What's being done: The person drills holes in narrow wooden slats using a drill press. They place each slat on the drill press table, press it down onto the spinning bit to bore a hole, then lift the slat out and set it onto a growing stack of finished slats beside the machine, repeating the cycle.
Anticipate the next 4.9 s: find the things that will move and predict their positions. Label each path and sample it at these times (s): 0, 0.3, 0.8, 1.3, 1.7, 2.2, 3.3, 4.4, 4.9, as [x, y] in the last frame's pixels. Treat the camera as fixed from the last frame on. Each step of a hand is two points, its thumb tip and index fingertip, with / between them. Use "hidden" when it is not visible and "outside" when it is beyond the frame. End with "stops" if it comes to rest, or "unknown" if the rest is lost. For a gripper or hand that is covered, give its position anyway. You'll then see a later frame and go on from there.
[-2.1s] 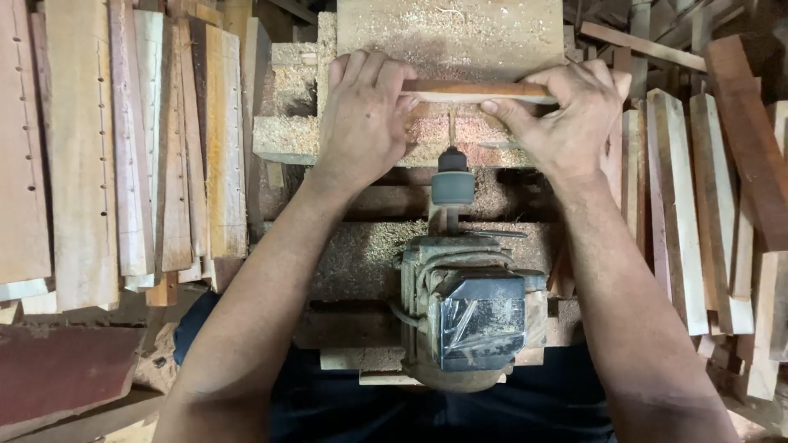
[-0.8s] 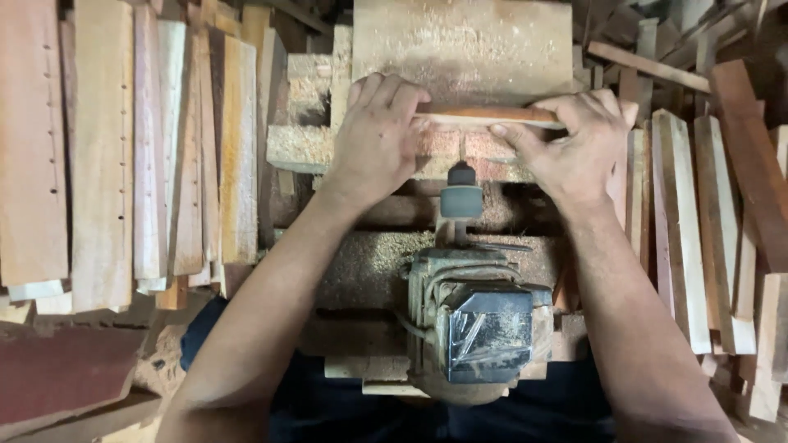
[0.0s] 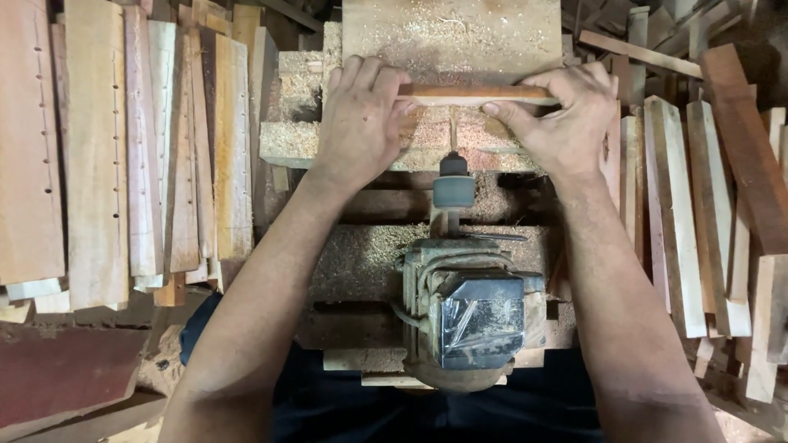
pinkish wooden slat with reddish-brown edge: [480, 95] [479, 97] [467, 96] [461, 94] [458, 97] [451, 90] [440, 88] [415, 99] [395, 91]
left hand: [415, 100]/[404, 86] [410, 101]/[404, 89] [414, 97]/[405, 88] [420, 99]/[411, 84] [419, 102]/[412, 86] [408, 126]/[400, 75] [402, 120]/[402, 76] [422, 106]/[410, 85] [425, 95]/[421, 78]
right hand: [489, 100]/[515, 81] [490, 103]/[516, 85] [487, 105]/[518, 76] [481, 105]/[511, 78] [481, 103]/[509, 88] [484, 98]/[506, 75] [485, 97]/[497, 76] [481, 108]/[499, 93] [477, 101]/[486, 83]

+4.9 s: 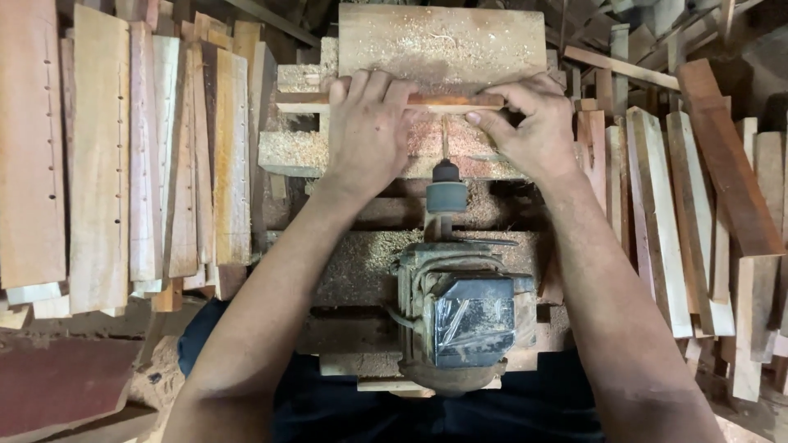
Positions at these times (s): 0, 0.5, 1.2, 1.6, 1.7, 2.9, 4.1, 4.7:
pinkish wooden slat with reddish-brown edge: [390, 102] [387, 105] [386, 107] [388, 109] [386, 111] [390, 104] [198, 147] [201, 176]
left hand: [419, 106]/[415, 90] [415, 109]/[408, 97] [413, 107]/[409, 98] [415, 111]/[408, 103] [413, 116]/[407, 104] [354, 144]/[340, 107] [248, 231]/[201, 212] [593, 258]/[584, 204]
right hand: [469, 112]/[477, 95] [464, 112]/[474, 96] [470, 110]/[476, 96] [474, 119]/[479, 101] [473, 121]/[479, 101] [490, 73]/[484, 82] [192, 173]/[204, 157] [595, 196]/[588, 183]

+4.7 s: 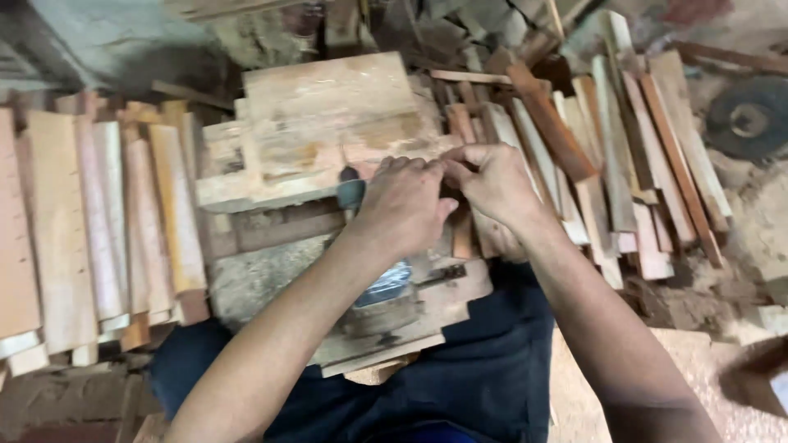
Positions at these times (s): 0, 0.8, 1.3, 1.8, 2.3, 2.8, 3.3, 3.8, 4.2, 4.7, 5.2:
pale yellow-edged wooden slat with one brown face: [552, 122] [547, 127] [514, 136] [417, 142] [381, 118] [378, 119] [381, 120] [383, 123] [384, 126] [376, 115] [373, 122]
left hand: [452, 204]/[441, 171] [560, 225]/[544, 208] [506, 193]/[491, 176] [343, 156]/[354, 142] [307, 142]/[308, 128] [312, 143]/[303, 124] [310, 140]/[301, 132] [310, 142]/[302, 130] [309, 144]/[301, 136] [289, 131]/[293, 124] [302, 137]/[298, 131]
right hand: [444, 162]/[438, 155] [567, 178]/[583, 190] [505, 191]/[496, 205] [405, 156]/[411, 135] [373, 132]/[380, 115] [357, 130]/[376, 104] [357, 127]/[377, 107] [363, 132]/[385, 116] [363, 135]/[389, 123] [356, 123]/[378, 98] [359, 127]/[378, 108]

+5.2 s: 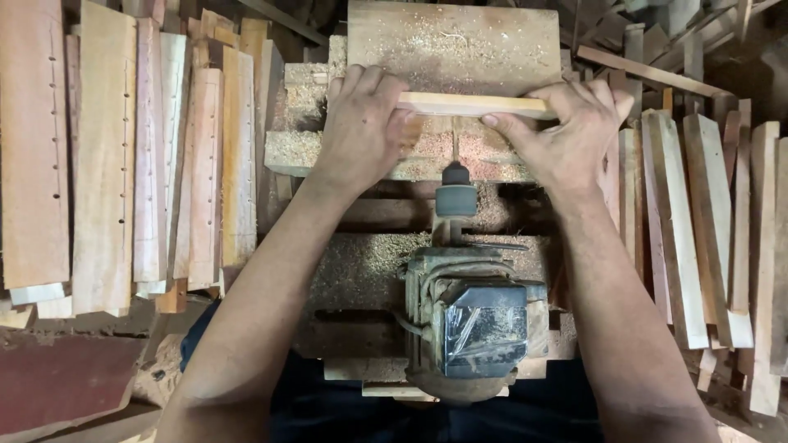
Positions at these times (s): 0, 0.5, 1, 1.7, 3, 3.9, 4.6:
pale yellow-edged wooden slat with one brown face: [499, 106] [496, 112] [480, 103] [476, 111] [460, 106] [425, 109] [405, 103]
left hand: [409, 109]/[404, 100] [408, 116]/[404, 104] [417, 120]/[410, 88] [417, 117]/[408, 101] [410, 119]/[414, 100] [423, 117]/[418, 99] [420, 111]/[422, 99]
right hand: [491, 116]/[519, 92] [494, 123]/[526, 104] [481, 110]/[513, 87] [483, 119]/[514, 103] [481, 114]/[513, 92] [481, 118]/[504, 107] [485, 113]/[500, 99]

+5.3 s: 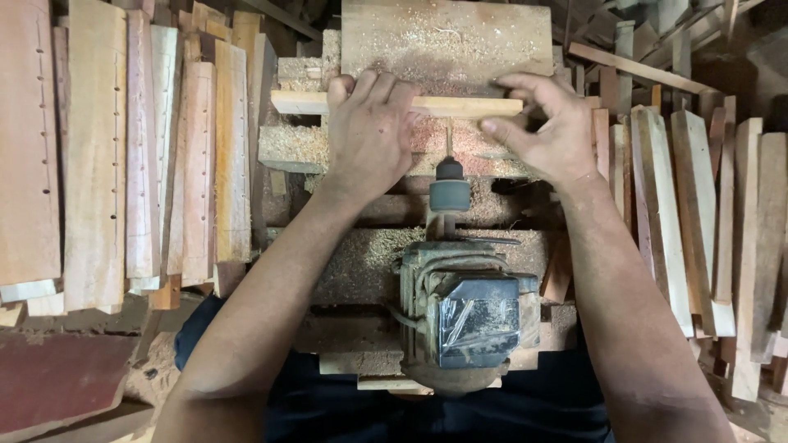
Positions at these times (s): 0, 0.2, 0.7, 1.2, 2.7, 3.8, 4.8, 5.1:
pale yellow-edged wooden slat with one brown face: [396, 106] [397, 107] [408, 94] [233, 114] [193, 166] stops
whitish wooden slat: [662, 221] [662, 221] [662, 221] hidden [709, 205] [715, 180] [490, 109] [487, 108]
left hand: [417, 116]/[414, 101] [418, 111]/[415, 102] [380, 119]/[360, 90] [238, 214]/[196, 204] [615, 221]/[594, 212] [650, 168]/[609, 141] [407, 102]/[391, 100] [402, 108]/[397, 99]
right hand: [483, 122]/[498, 80] [481, 119]/[488, 100] [484, 109]/[501, 104] [201, 147]/[245, 139] [648, 219]/[650, 206] [635, 194]/[636, 186] [489, 118]/[525, 87] [493, 117]/[526, 90]

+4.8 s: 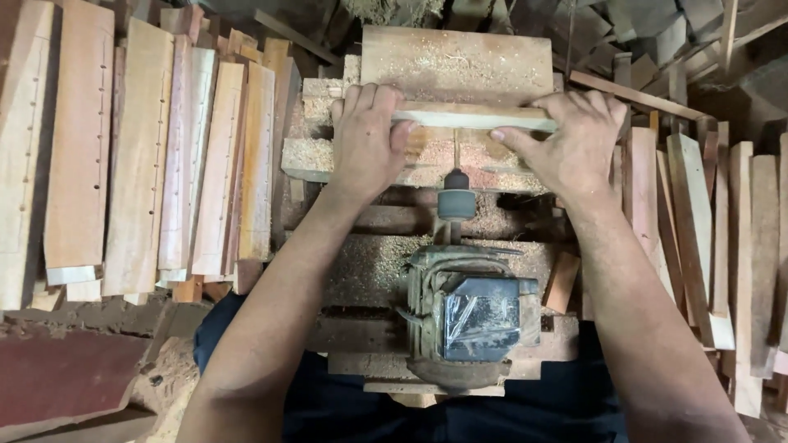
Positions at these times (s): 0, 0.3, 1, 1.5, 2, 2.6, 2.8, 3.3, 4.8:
whitish wooden slat: [490, 118] [489, 118] [491, 126] [483, 114] [478, 121] [463, 113] [462, 118] [455, 125] [406, 114]
left hand: [416, 114]/[401, 113] [411, 120]/[407, 112] [408, 121]/[404, 124] [430, 114]/[428, 97] [434, 118]/[410, 116] [405, 122]/[409, 102] [420, 119]/[411, 111] [415, 126]/[409, 120] [426, 119]/[418, 109]
right hand: [491, 131]/[525, 104] [495, 130]/[526, 106] [494, 134]/[529, 117] [483, 116]/[515, 101] [477, 128]/[510, 114] [485, 124]/[515, 104] [485, 128]/[514, 107] [486, 134]/[513, 116] [480, 126]/[501, 108]

